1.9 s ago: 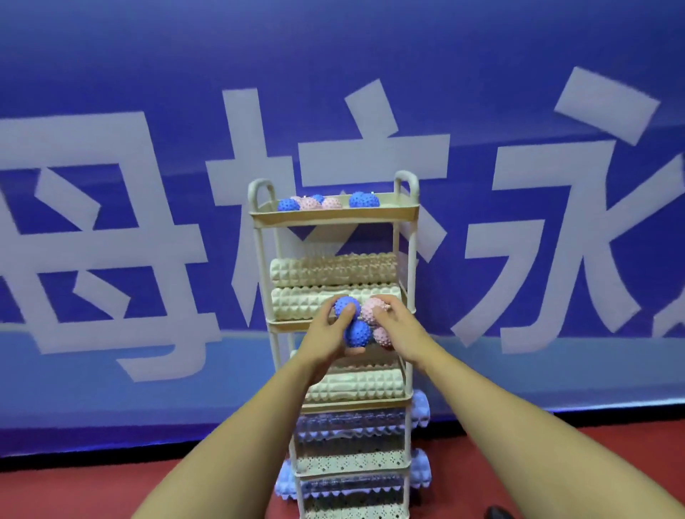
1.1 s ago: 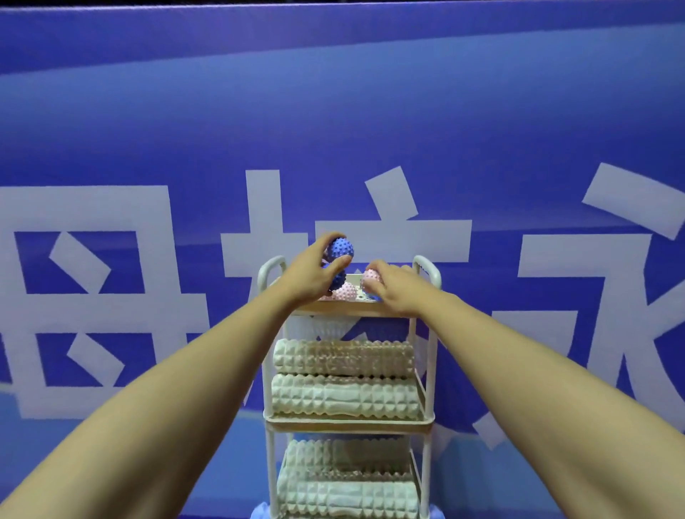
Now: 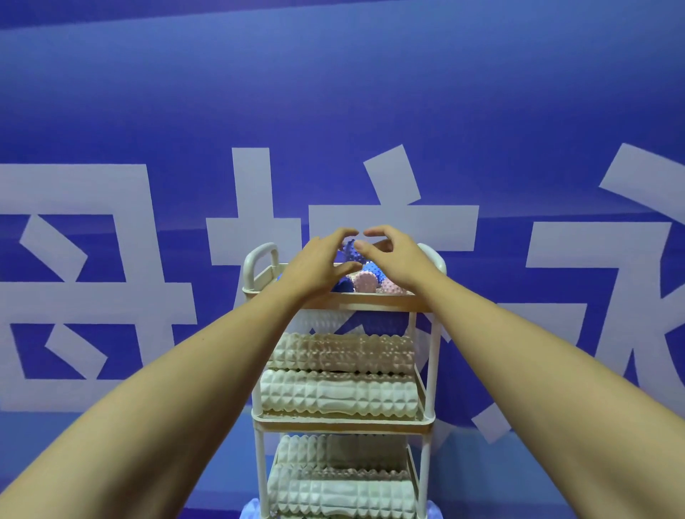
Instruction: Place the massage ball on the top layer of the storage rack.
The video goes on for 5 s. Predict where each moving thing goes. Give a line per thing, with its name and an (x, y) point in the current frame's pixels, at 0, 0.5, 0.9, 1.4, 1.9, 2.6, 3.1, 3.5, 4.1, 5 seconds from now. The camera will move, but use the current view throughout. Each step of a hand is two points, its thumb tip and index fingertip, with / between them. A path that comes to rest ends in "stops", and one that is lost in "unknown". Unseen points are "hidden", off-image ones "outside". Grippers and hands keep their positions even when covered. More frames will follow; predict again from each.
blue spiky massage ball: (352, 249) (349, 261) (347, 270) (347, 270) hidden hidden hidden hidden hidden hidden
left hand: (361, 264)/(356, 235) (334, 263)/(327, 258) (333, 260)/(327, 252) (320, 419)/(316, 379) outside outside outside outside outside outside
right hand: (359, 241)/(365, 233) (343, 259)/(353, 250) (350, 249)/(352, 246) (359, 420)/(358, 389) outside outside outside outside outside outside

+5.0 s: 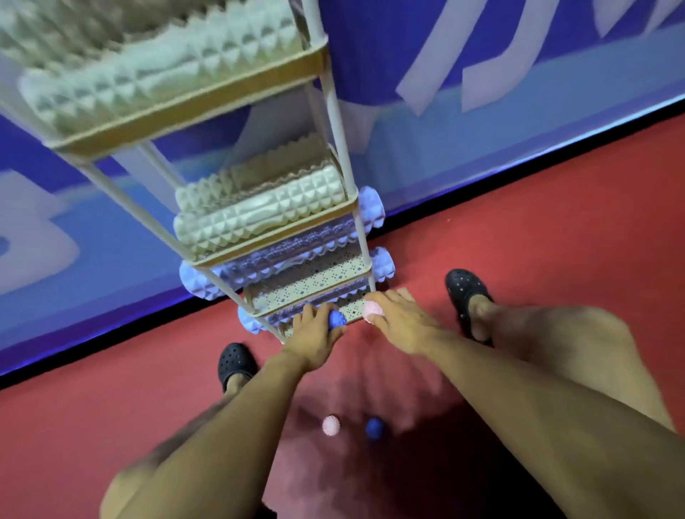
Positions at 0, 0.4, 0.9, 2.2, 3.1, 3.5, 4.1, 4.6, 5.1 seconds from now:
blue spiky massage ball: (336, 319) (241, 190) outside outside outside outside outside stops
pink spiky massage ball: (372, 311) (295, 159) outside hidden hidden hidden hidden hidden hidden
left hand: (344, 325)/(333, 310) (252, 199)/(234, 173) unknown
right hand: (371, 314)/(367, 295) (293, 166)/(285, 140) outside outside outside outside outside (308, 286)/(312, 250) (361, 383)/(354, 348)

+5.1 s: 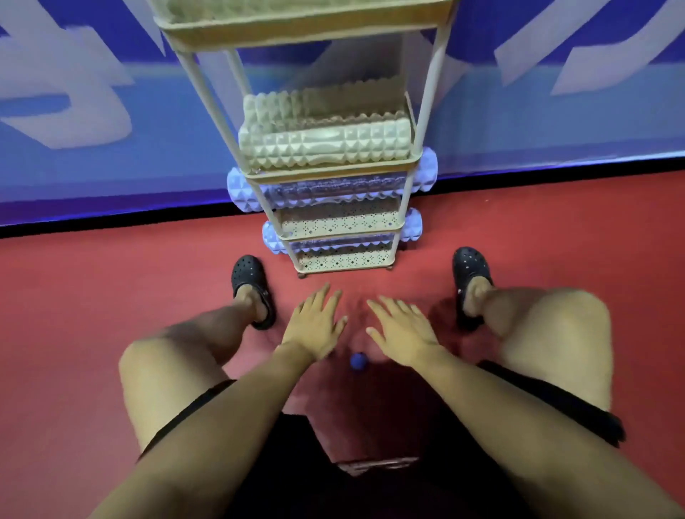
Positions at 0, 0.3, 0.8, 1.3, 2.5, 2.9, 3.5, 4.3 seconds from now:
pink spiky massage ball: (315, 373) (317, 363) (319, 352) (338, 336) hidden hidden hidden hidden
blue spiky massage ball: (359, 362) (359, 362) (356, 360) (366, 339) outside hidden outside hidden
left hand: (347, 316)/(338, 290) (342, 333)/(335, 313) (330, 355)/(321, 344) (343, 342)/(340, 330) outside unknown
right hand: (369, 326)/(370, 296) (363, 354)/(370, 331) (350, 369)/(359, 354) (358, 344)/(370, 332) outside unknown

